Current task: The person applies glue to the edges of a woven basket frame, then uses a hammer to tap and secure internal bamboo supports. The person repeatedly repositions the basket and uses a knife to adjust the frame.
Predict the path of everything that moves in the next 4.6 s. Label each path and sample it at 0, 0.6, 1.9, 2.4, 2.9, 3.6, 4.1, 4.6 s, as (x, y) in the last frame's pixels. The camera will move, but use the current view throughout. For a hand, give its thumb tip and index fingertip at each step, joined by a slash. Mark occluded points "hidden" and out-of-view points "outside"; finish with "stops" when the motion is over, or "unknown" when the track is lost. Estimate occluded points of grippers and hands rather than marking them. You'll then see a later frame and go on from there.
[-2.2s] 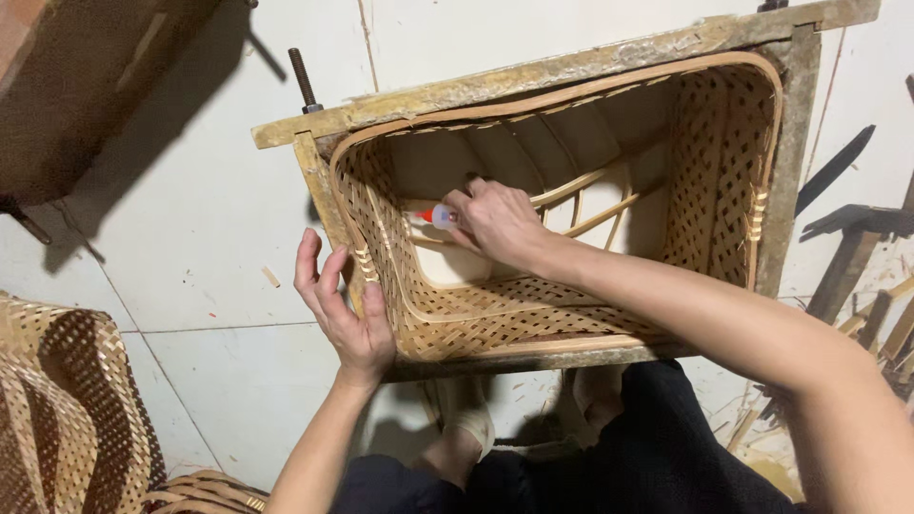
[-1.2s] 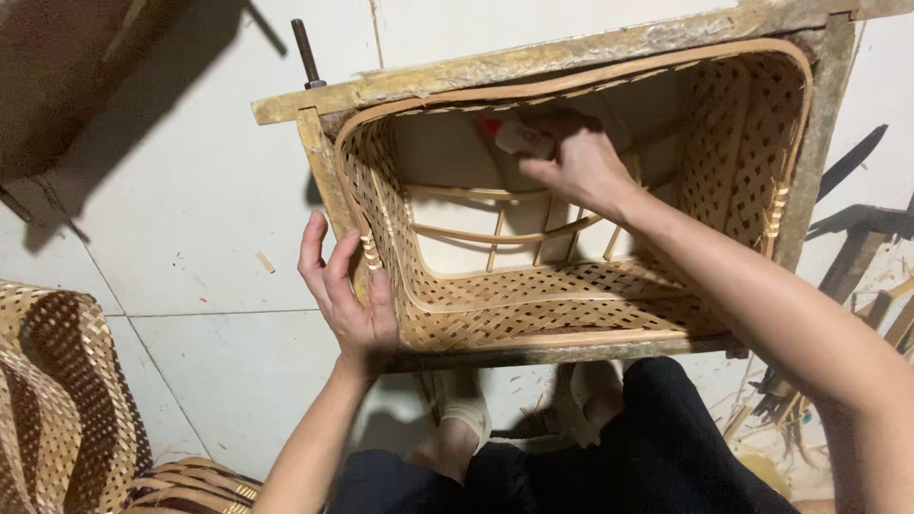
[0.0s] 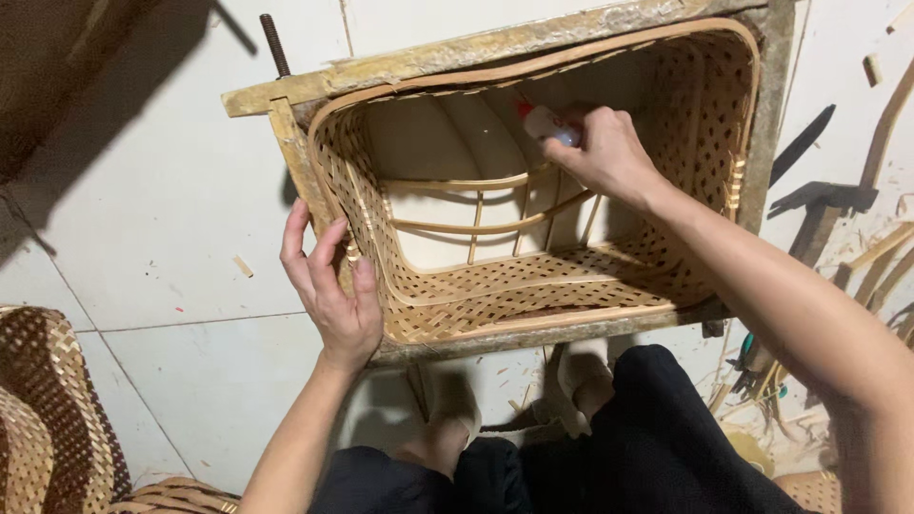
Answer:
small glue bottle with red nozzle: (546, 124) (543, 125) (606, 156) (623, 179) (595, 187) hidden hidden (621, 189)
woven basket in yellowish-grey wooden mold: (526, 186) (529, 186) (508, 187) (514, 188) (516, 190) (508, 183) (506, 182) (499, 186)
left hand: (361, 256)/(338, 221) (367, 255)/(346, 221) (373, 252)/(352, 218) (373, 253)/(355, 221) (375, 255)/(359, 221) (373, 256)/(352, 219) stops
right hand: (556, 147)/(578, 165) (550, 144)/(568, 161) (594, 153)/(581, 157) (616, 178)/(603, 189) (593, 203)/(585, 192) (656, 147)/(615, 137) (643, 158)/(603, 131) (609, 157)/(590, 137)

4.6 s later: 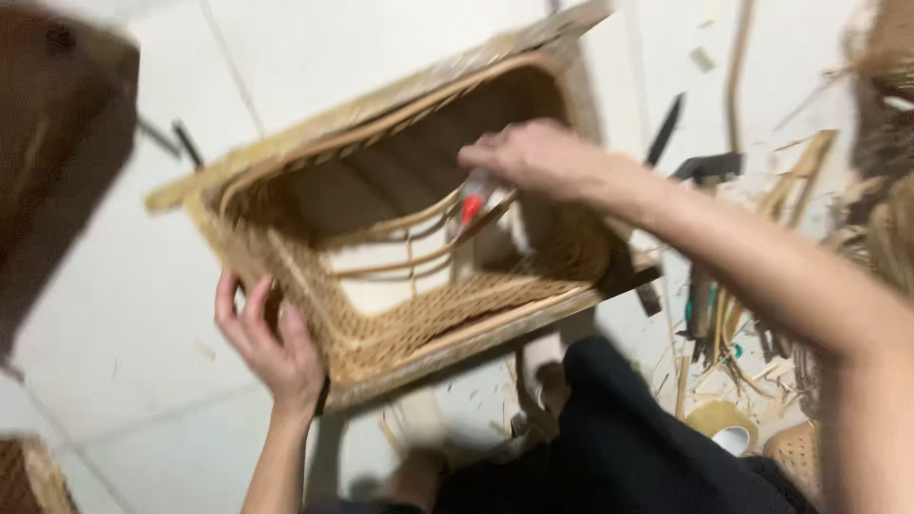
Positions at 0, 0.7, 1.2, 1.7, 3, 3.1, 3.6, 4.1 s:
small glue bottle with red nozzle: (476, 196) outside (840, 122) (796, 141) stops
woven basket in yellowish-grey wooden mold: (411, 221) (389, 228) (430, 228) (468, 211) (501, 181) (496, 184) (482, 185) (520, 86)
woven basket in reddish-brown wooden mold: (50, 143) (50, 143) (50, 143) (50, 143) outside outside outside (43, 390)
left hand: (289, 306)/(265, 280) (205, 295)/(183, 278) (247, 279)/(268, 256) (211, 290)/(146, 269) (27, 322)/outside (25, 330)/outside (41, 371)/outside (171, 453)/(131, 433)
right hand: (486, 173)/(466, 160) (860, 111)/(884, 59) (791, 117)/(845, 101) (658, 179)/(644, 169) (519, 313)/(478, 310) (519, 316)/(469, 311) (465, 324)/(421, 318) (439, 228)/(400, 202)

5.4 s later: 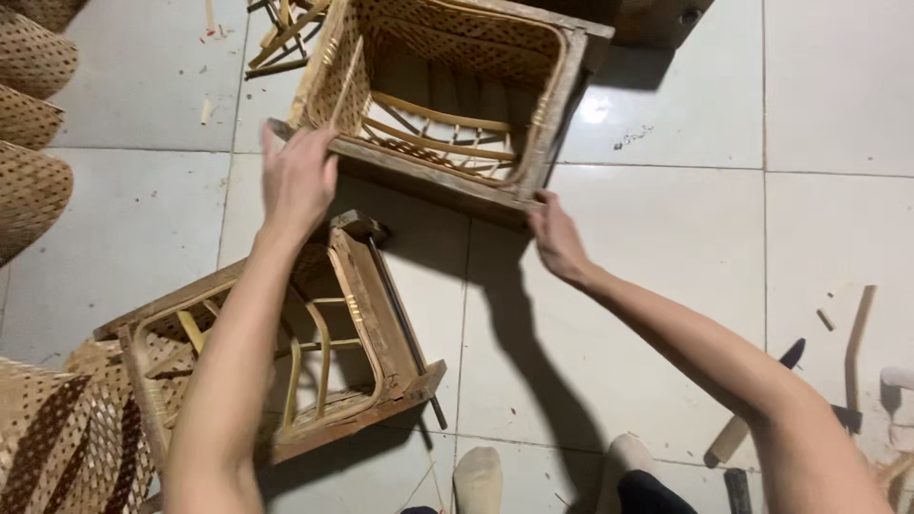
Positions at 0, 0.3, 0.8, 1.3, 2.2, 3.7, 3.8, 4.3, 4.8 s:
woven basket in yellowish-grey wooden mold: (446, 93) (395, 76) (390, 92) (401, 74) (378, 71) (359, 74) (339, 94) (289, 195) (289, 195)
woven basket in reddish-brown wooden mold: (271, 357) (271, 357) (271, 357) (230, 360) (363, 374) (532, 360) (532, 360) (507, 337) (543, 323)
left hand: (332, 158)/(334, 136) (217, 281)/(185, 256) (285, 260)/(260, 221) (432, 194)/(426, 155) (343, 197)/(319, 145) (382, 195)/(349, 155) (358, 211)/(325, 171) (388, 354)/(384, 329) (437, 350)/(418, 306)
right hand: (532, 208)/(539, 192) (460, 191)/(471, 187) (457, 208)/(461, 180) (374, 307)/(385, 314) (484, 341)/(489, 349) (722, 385)/(710, 396) (725, 391)/(712, 402) (681, 368)/(674, 355) (728, 384)/(726, 371)

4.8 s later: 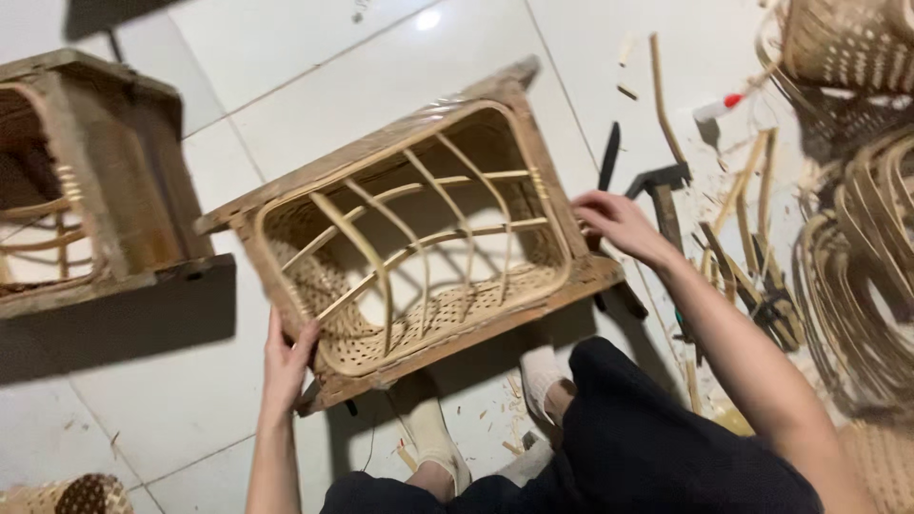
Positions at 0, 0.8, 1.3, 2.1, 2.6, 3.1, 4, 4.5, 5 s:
woven basket in reddish-brown wooden mold: (414, 240) (431, 217) (451, 202) (431, 220) (415, 225) (414, 217) (410, 141) (411, 211) (416, 227)
claw hammer with wooden handle: (665, 214) (692, 187) (348, 280) (397, 161) (664, 227) (634, 231) (644, 261) (644, 261) hidden
left hand: (313, 324)/(272, 293) (327, 323)/(274, 303) (338, 324)/(309, 284) (348, 333)/(300, 306) (387, 367)/(366, 340) (283, 331)/(270, 312) (264, 292)/(258, 273) (288, 290)/(270, 274) (280, 355)/(266, 334)
right hand: (585, 206)/(581, 195) (678, 172)/(692, 169) (376, 268)/(329, 248) (438, 172)/(405, 127) (655, 243)/(680, 219) (638, 208)/(657, 192) (626, 137)/(622, 123) (567, 146)/(568, 146) (598, 185)/(583, 170)

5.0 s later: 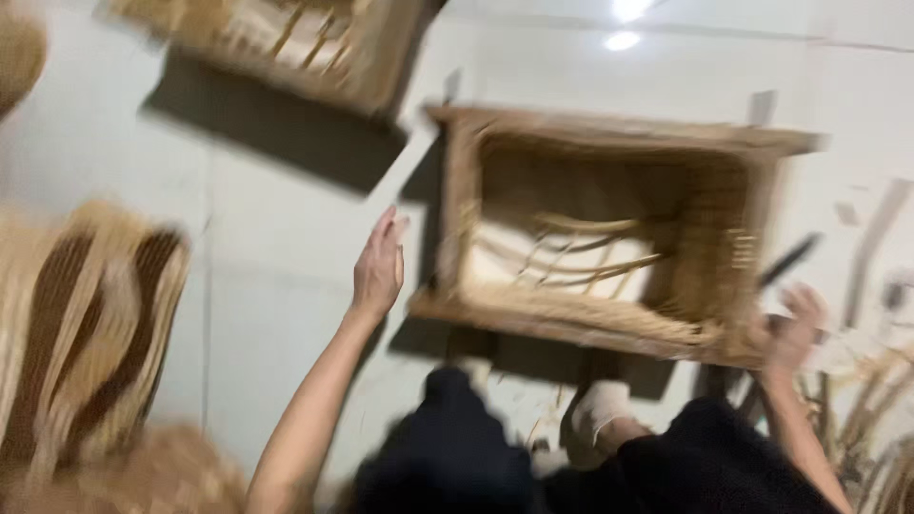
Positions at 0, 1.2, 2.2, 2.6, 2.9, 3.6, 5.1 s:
claw hammer with wooden handle: hidden (783, 284) (586, 217) (601, 220) (588, 251) (574, 266) (569, 323)
flat bamboo stick: hidden (433, 252) (523, 156) (522, 188) (518, 198) (510, 219) hidden
left hand: (395, 252)/(398, 228) (416, 241)/(416, 227) (522, 157)/(530, 150) (513, 190)/(502, 174) (512, 184)/(511, 169) (497, 213)/(494, 204) (488, 266)/(498, 257)
right hand: (773, 308)/(776, 287) (752, 286)/(755, 294) (603, 238)/(603, 201) (605, 264)/(611, 225) (597, 279)/(607, 238) (581, 295)/(582, 259) (578, 334)/(575, 302)

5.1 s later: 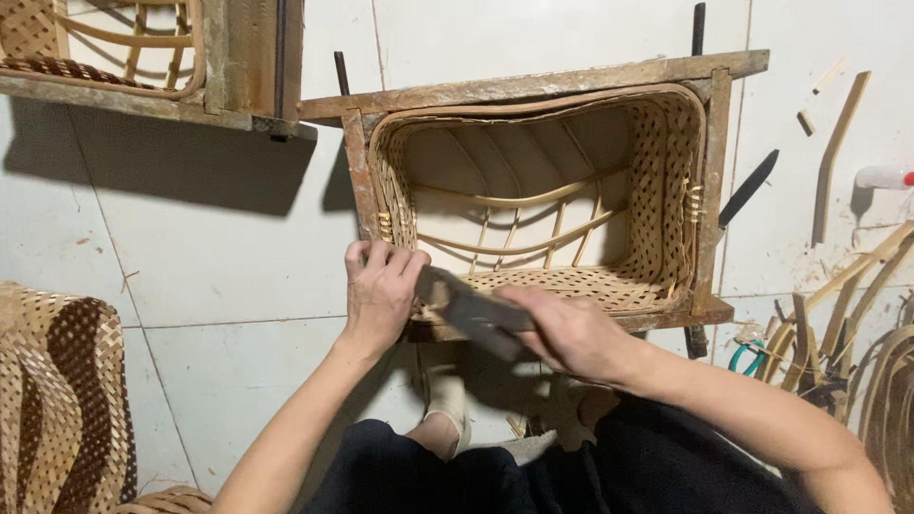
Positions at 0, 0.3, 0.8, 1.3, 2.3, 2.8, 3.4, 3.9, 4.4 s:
woven basket in reddish-brown wooden mold: (536, 203) (536, 203) (536, 203) (536, 203) (530, 229) (580, 214) (592, 226) (568, 206) (523, 192)
claw hammer with wooden handle: (493, 321) (655, 274) (766, 295) (691, 351) stops
flat bamboo stick: hidden (345, 261) (342, 372) (385, 399) (385, 399) (385, 399) (385, 399) (385, 399) hidden
left hand: (415, 270)/(422, 258) (350, 260)/(344, 247) (352, 362)/(333, 369) (326, 253)/(325, 251) (440, 344)/(453, 314) (458, 339)/(452, 296) (452, 336)/(450, 287) (453, 333)/(452, 289) (452, 341)/(464, 301)
right hand: (515, 322)/(503, 291) (638, 298)/(637, 267) (740, 290)/(757, 295) (730, 282)/(759, 275) (712, 277)/(683, 268) (787, 281)/(733, 284) (775, 272)/(724, 279) (769, 275)/(721, 282) (713, 291)/(682, 295)

